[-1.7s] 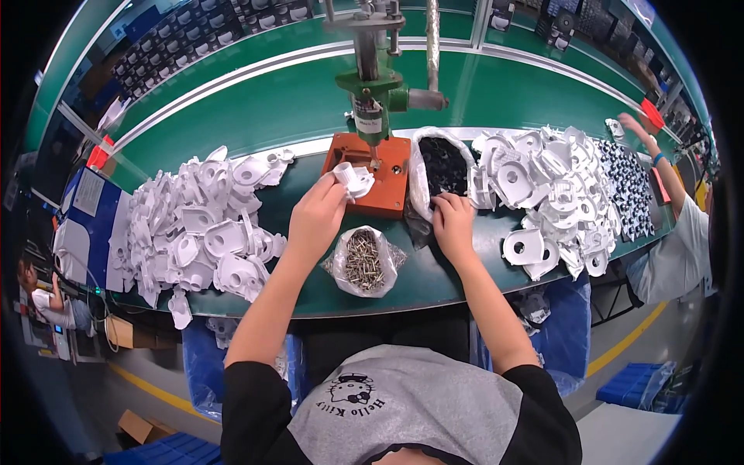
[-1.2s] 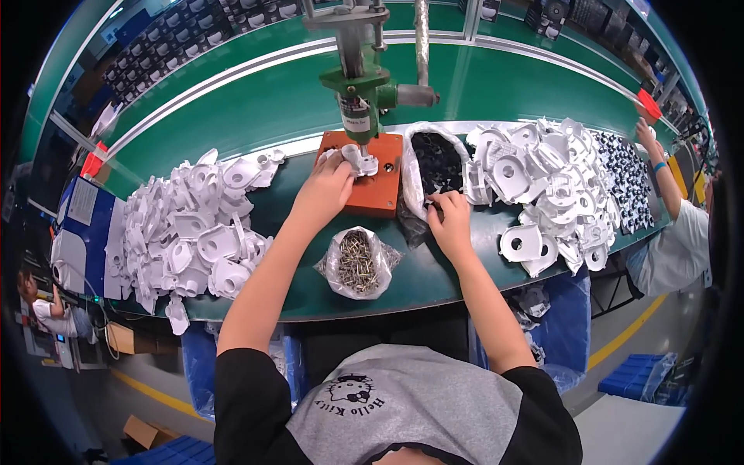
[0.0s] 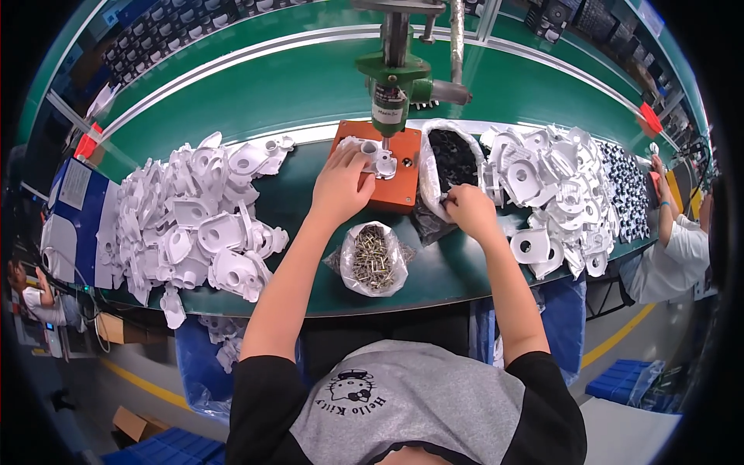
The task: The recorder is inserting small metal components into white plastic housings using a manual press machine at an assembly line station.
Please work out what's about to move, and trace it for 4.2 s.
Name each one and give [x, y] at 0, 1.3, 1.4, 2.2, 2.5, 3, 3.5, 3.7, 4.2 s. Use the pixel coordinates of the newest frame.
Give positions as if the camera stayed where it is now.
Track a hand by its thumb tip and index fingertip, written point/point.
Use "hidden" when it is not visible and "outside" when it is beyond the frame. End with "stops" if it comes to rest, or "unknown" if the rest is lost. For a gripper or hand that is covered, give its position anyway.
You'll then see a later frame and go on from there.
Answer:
right hand: [450, 202]/[452, 200] [387, 152]/[393, 148] [392, 150]/[398, 147] [383, 282]/[380, 274] [376, 283]/[375, 279] [374, 289]/[379, 284] [375, 288]/[381, 284] [378, 284]/[381, 280] [407, 154]/[409, 153]

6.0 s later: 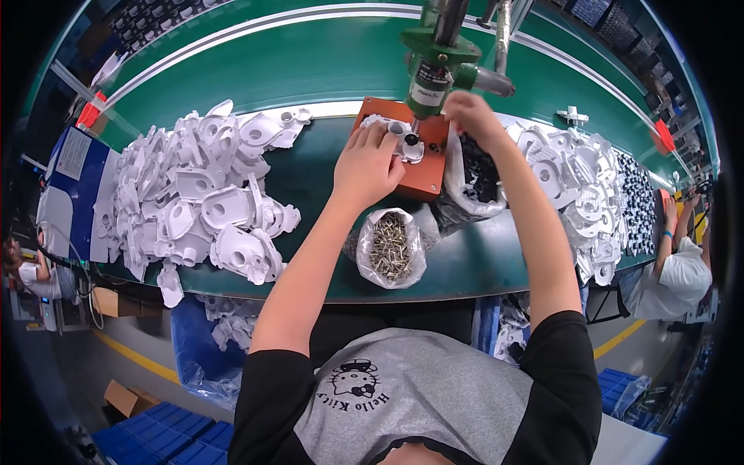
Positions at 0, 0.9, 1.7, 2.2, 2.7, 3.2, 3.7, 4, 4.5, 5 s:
white plastic housing assembly: [398, 136] [377, 138] [428, 138] [392, 126] [306, 73] [345, 65] stops
metal press lever with red knob: [503, 28] [507, 143] [506, 27] stops
white plastic housing body: hidden hidden hidden hidden hidden [283, 112] [393, 178] [412, 164] [388, 140] [388, 133]
white plastic cover with round hole: [550, 251] [550, 251] [550, 251] [543, 239] [539, 231] [483, 226] [425, 201] [443, 196] [404, 148] [403, 142]
left hand: [393, 157]/[391, 140] [387, 160]/[385, 142] [389, 151]/[378, 122] [394, 129]/[376, 105] [305, 106]/[293, 96] [274, 97]/[277, 90] [393, 172]/[409, 155] [391, 182]/[390, 163] [376, 164]/[375, 154] [377, 153]/[377, 147]
right hand: [440, 104]/[440, 104] [486, 280]/[498, 266] [547, 144]/[538, 122] [549, 259]/[542, 241] [532, 246]/[532, 230] [478, 215]/[464, 200] [420, 190]/[407, 165] [431, 186]/[427, 185] [462, 176]/[464, 172] [449, 186]/[446, 172]

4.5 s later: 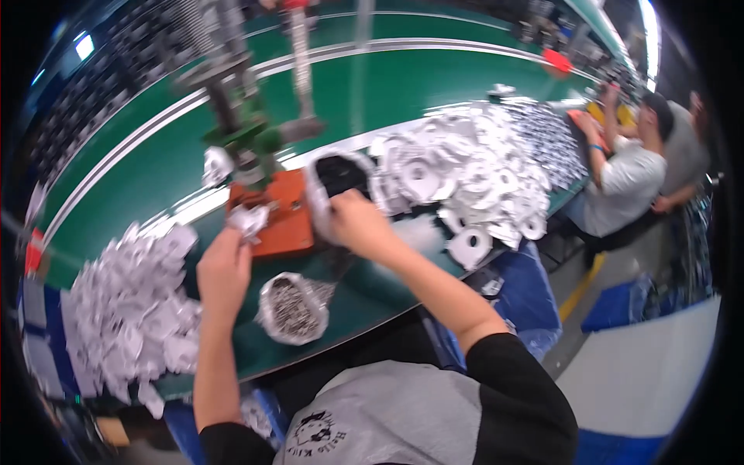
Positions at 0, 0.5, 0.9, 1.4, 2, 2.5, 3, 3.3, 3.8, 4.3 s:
white plastic housing body: [248, 220] [256, 206] [263, 206] stops
white plastic cover with round hole: [250, 227] [262, 214] [268, 215] [269, 217] stops
small black plastic cap: hidden hidden hidden hidden [310, 200] [289, 199] [284, 201] stops
left hand: [246, 244]/[242, 236] [254, 228]/[252, 224] [267, 229]/[266, 222] stops
right hand: [333, 215]/[336, 209] [334, 225]/[328, 214] [347, 226]/[343, 216] [340, 231]/[341, 224] [313, 200]/[314, 191] [282, 206]/[283, 195] [284, 209]/[281, 200] [284, 216]/[279, 206] [305, 309]/[301, 307] [319, 319]/[316, 316]

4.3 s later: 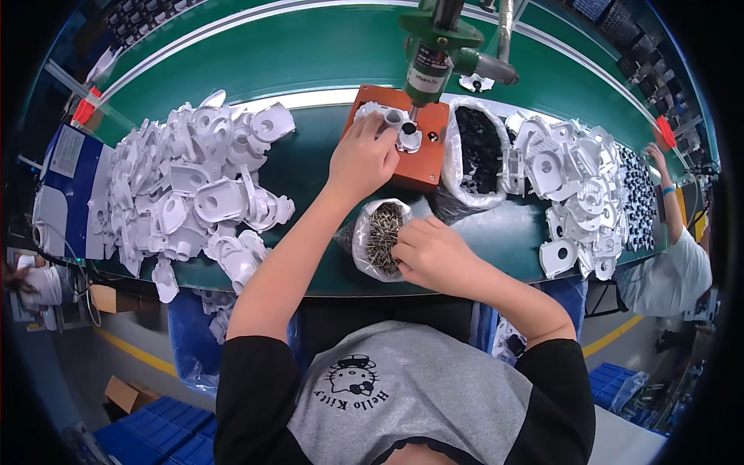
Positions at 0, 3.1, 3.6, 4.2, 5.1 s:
metal press lever with red knob: [506, 22] [510, 134] [567, 33] [510, 14] [510, 14]
white plastic housing body: [394, 121] [386, 121] [419, 124] [413, 121] [343, 26]
white plastic cover with round hole: [405, 138] [396, 140] [425, 143] [416, 137] [340, 34]
left hand: [389, 145]/[388, 137] [379, 152]/[380, 141] [393, 144]/[394, 135] [381, 135]/[380, 107] [248, 224]/[219, 207]
right hand: [405, 263]/[404, 259] [464, 284]/[474, 267] unknown

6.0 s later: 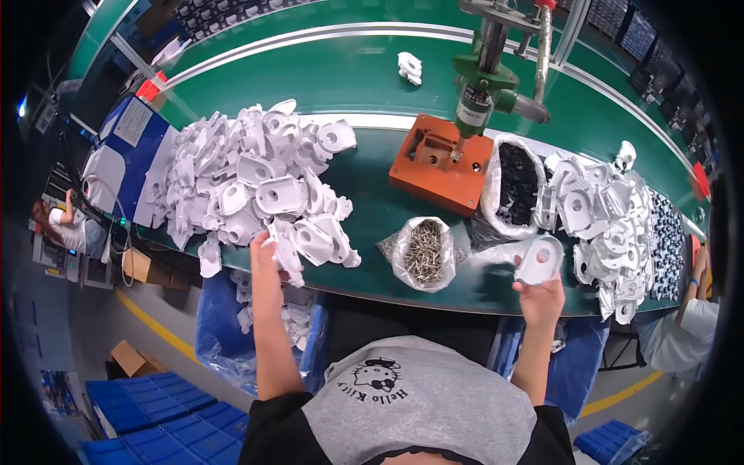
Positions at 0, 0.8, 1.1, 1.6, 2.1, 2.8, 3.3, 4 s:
white plastic housing body: [285, 252] [388, 287] [414, 234] [436, 160] [449, 150] stops
white plastic cover with round hole: [539, 259] [420, 276] [449, 240] [447, 169] [460, 158] [454, 162] stops
left hand: [268, 243]/[268, 231] [396, 236]/[428, 243] [393, 238]/[410, 222] [416, 179]/[420, 167] [436, 163]/[436, 151] stops
right hand: [545, 280]/[545, 245] [411, 311]/[421, 276] [419, 273]/[459, 214] [507, 197]/[509, 188] [503, 195]/[502, 193] [510, 190]/[512, 190] [466, 155]/[467, 156] [462, 155]/[467, 157]

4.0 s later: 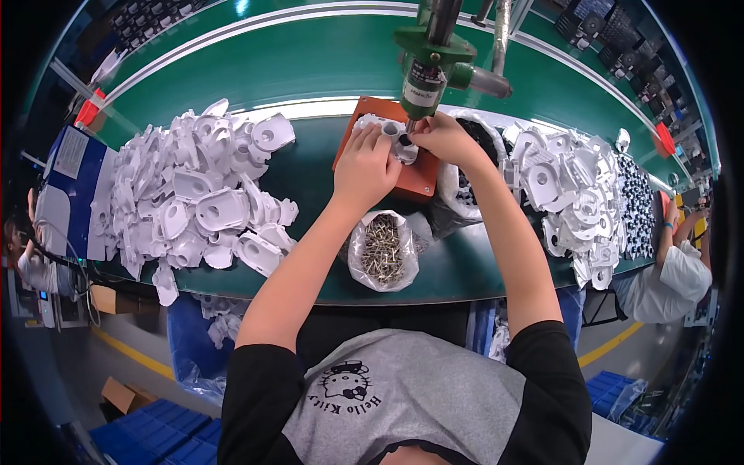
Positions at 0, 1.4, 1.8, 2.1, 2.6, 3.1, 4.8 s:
metal press lever with red knob: [502, 29] [502, 29] [502, 29] [502, 29] [502, 29] [502, 29] [544, 21]
small metal pin: hidden hidden hidden [409, 194] [413, 135] [414, 133] hidden
left hand: [388, 151]/[383, 138] [387, 150]/[385, 130] [388, 150]/[385, 134] [389, 149]/[386, 133] [388, 151]/[384, 137] [389, 151]/[384, 138] [394, 144]/[396, 118]
right hand: [410, 136]/[416, 137] [399, 266]/[401, 261] [400, 260]/[403, 255] [416, 191]/[417, 195] [415, 133]/[414, 137] [415, 130]/[413, 134] unknown

